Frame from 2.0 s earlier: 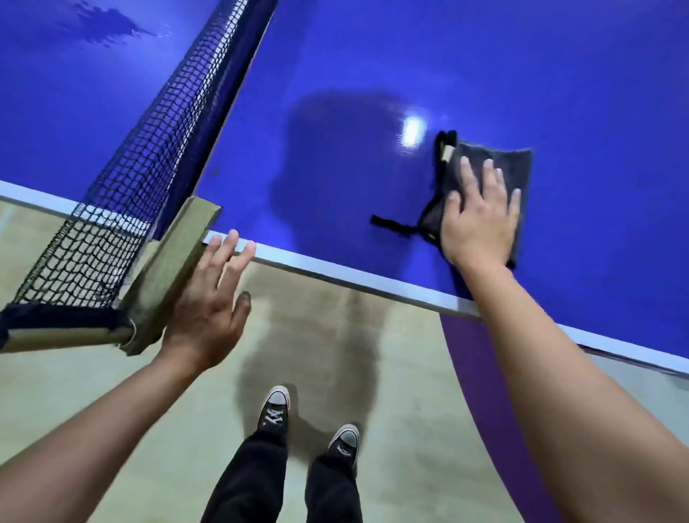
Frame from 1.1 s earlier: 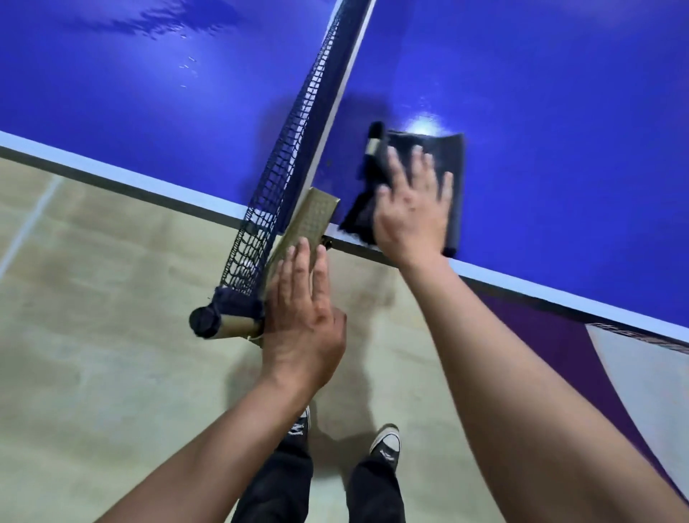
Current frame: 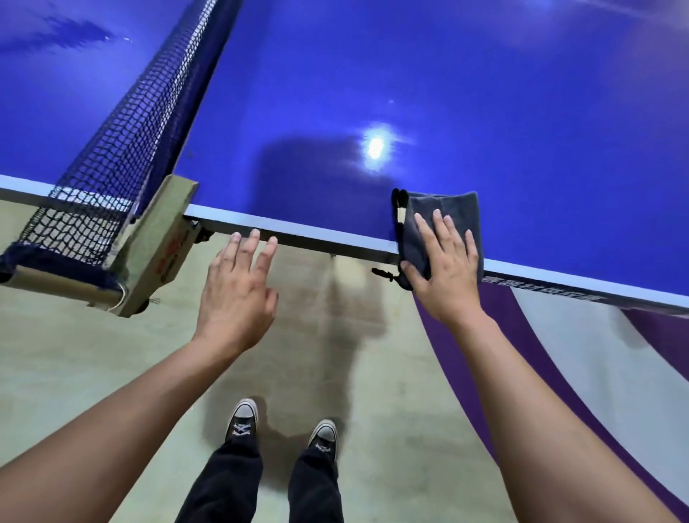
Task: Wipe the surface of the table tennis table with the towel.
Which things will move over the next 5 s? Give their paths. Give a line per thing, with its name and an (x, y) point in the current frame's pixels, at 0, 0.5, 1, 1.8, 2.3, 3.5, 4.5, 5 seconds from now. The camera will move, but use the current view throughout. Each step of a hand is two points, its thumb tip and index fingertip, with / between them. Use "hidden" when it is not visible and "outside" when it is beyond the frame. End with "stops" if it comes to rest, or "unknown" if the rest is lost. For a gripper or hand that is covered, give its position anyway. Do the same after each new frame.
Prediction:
dark gray folded towel: (439, 237) (382, 230) outside (85, 147) (91, 143) outside (134, 51) (36, 142)
left hand: (264, 292)/(267, 242) (191, 297)/(193, 231) outside outside outside/(2, 137) outside (20, 94)/(42, 73) outside
right hand: (406, 262)/(422, 218) (386, 244)/(373, 207) (0, 112)/outside (34, 146)/(79, 129) (64, 149)/(98, 122) outside (112, 52)/(136, 32) (13, 150)/(35, 115)

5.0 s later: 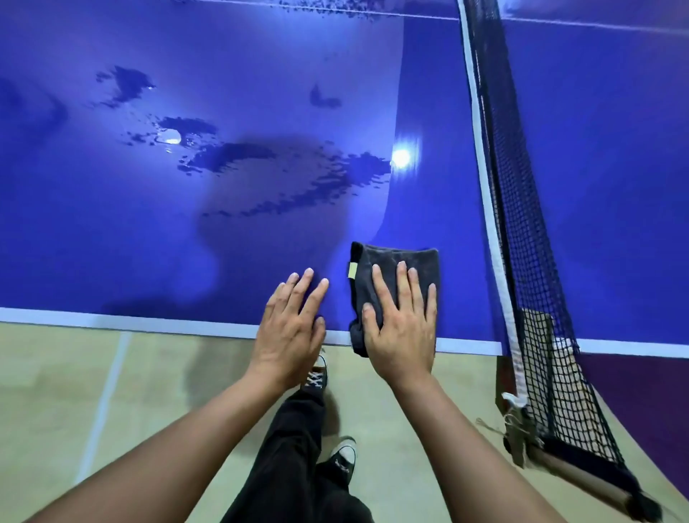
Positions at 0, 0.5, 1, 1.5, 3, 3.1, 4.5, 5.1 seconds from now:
dark gray folded towel: (394, 297) (379, 191) (384, 63) (389, 27) (297, 272) (296, 243) (296, 34) (239, 194)
left hand: (317, 317)/(318, 285) (293, 216)/(298, 201) (290, 83)/(288, 65) (290, 82)/(289, 62) (230, 297)/(239, 282) (229, 274)/(238, 269) (230, 58)/(235, 42) (163, 204)/(169, 179)
right hand: (372, 306)/(384, 269) (359, 195)/(370, 166) (370, 63)/(378, 43) (376, 26)/(381, 8) (276, 277)/(282, 242) (272, 244)/(280, 212) (283, 36)/(287, 20) (220, 200)/(225, 171)

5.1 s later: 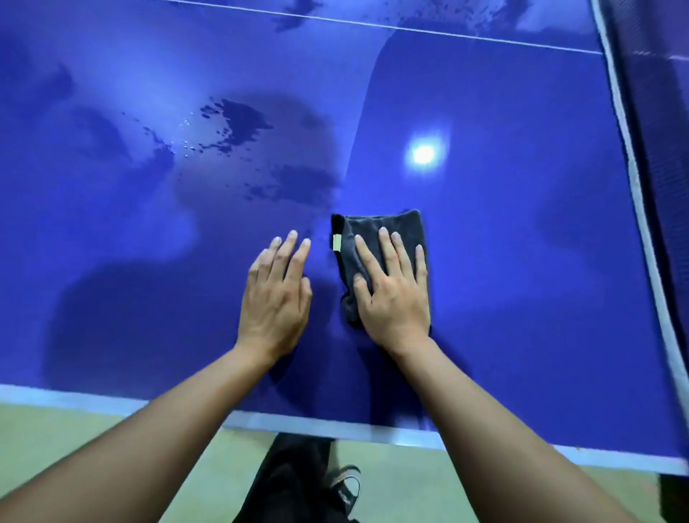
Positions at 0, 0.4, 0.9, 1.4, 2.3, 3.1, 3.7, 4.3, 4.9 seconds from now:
dark gray folded towel: (382, 270) (360, 410) (356, 275) (368, 118) (506, 68) (459, 81) (388, 111) (616, 155) (400, 146)
left hand: (300, 281)/(301, 248) (269, 422)/(269, 379) (274, 339)/(277, 316) (320, 195)/(323, 181) (434, 167)/(424, 147) (376, 199)/(370, 172) (395, 225)/(392, 195) (398, 224)/(394, 195) (359, 295)/(359, 261)
right hand: (362, 277)/(363, 241) (336, 422)/(338, 375) (333, 278)/(337, 241) (352, 117)/(355, 90) (495, 65)/(495, 43) (439, 81)/(449, 57) (376, 113)/(373, 87) (599, 154)/(609, 133) (380, 147)/(391, 119)

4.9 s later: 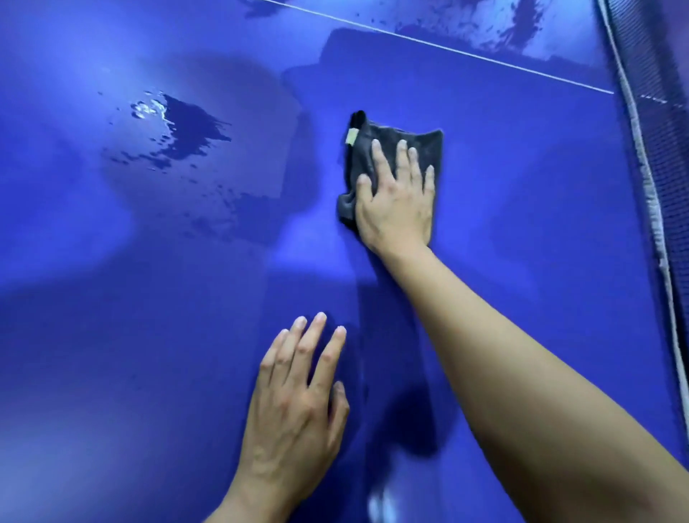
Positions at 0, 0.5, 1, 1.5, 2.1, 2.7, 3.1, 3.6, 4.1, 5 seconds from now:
dark gray folded towel: (392, 178) (416, 215) (650, 296) (500, 292) (313, 308) (672, 427) (593, 433) (266, 478) (478, 484) (509, 516)
left hand: (331, 380)/(333, 330) (324, 387)/(326, 337) (330, 393)/(328, 339) (312, 411)/(313, 357) outside/(286, 491) outside/(280, 491) outside/(286, 502) outside outside outside
right hand: (367, 177)/(382, 143) (399, 221)/(402, 183) (631, 297)/(639, 264) (475, 293)/(491, 254) (289, 321)/(295, 272) (650, 426)/(659, 382) (567, 432)/(586, 389) (228, 501)/(245, 429) (461, 501)/(468, 441) (473, 517)/(498, 460)

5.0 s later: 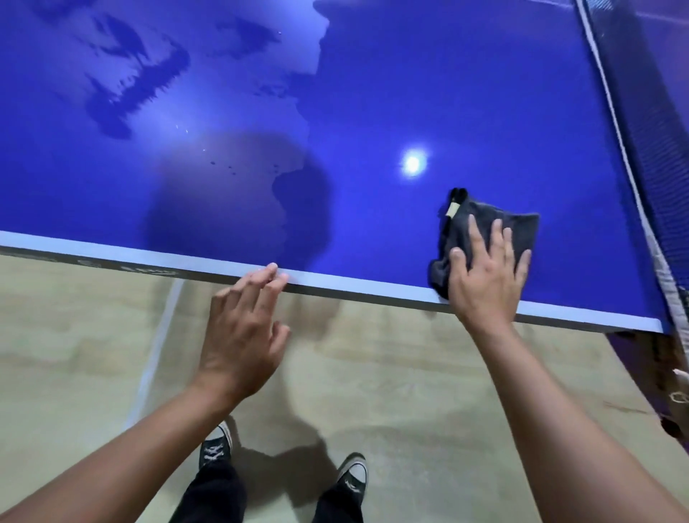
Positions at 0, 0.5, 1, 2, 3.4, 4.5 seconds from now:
dark gray folded towel: (484, 251) (258, 230) (288, 132) outside (178, 213) outside
left hand: (277, 325)/(284, 279) (150, 253)/(169, 225) (200, 139)/(213, 120) (224, 98)/(231, 78) (79, 224)/(94, 203) (98, 123)/(101, 108)
right hand: (459, 251)/(476, 221) (233, 233)/(249, 198) (266, 132)/(279, 102) outside (147, 213)/(168, 177) outside

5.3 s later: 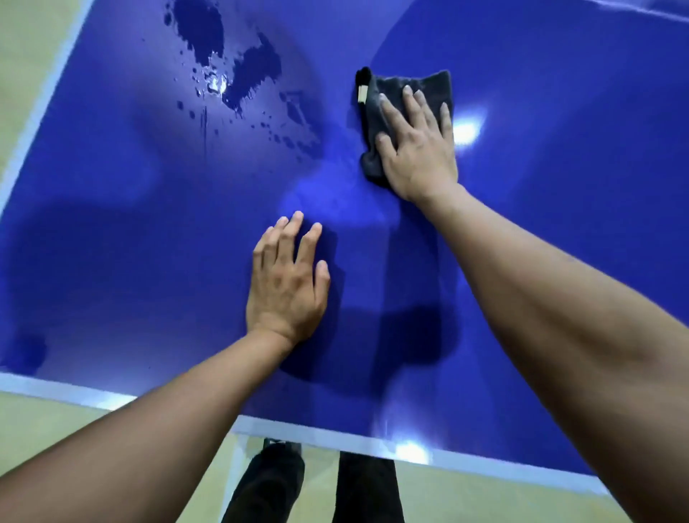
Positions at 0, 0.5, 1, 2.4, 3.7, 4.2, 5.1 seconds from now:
dark gray folded towel: (407, 126) (303, 375) (301, 282) (298, 107) (636, 54) (341, 56) (671, 158)
left hand: (318, 262)/(310, 230) (231, 324)/(230, 277) (219, 308)/(228, 270) (262, 174)/(262, 140) (340, 146)/(339, 117) (311, 196)/(318, 160) (318, 203)/(319, 170)
right hand: (383, 136)/(386, 99) (279, 386)/(286, 337) (276, 284)/(286, 241) (281, 120)/(278, 83) (613, 48)/(639, 35) (317, 60)/(328, 24) (649, 150)/(675, 135)

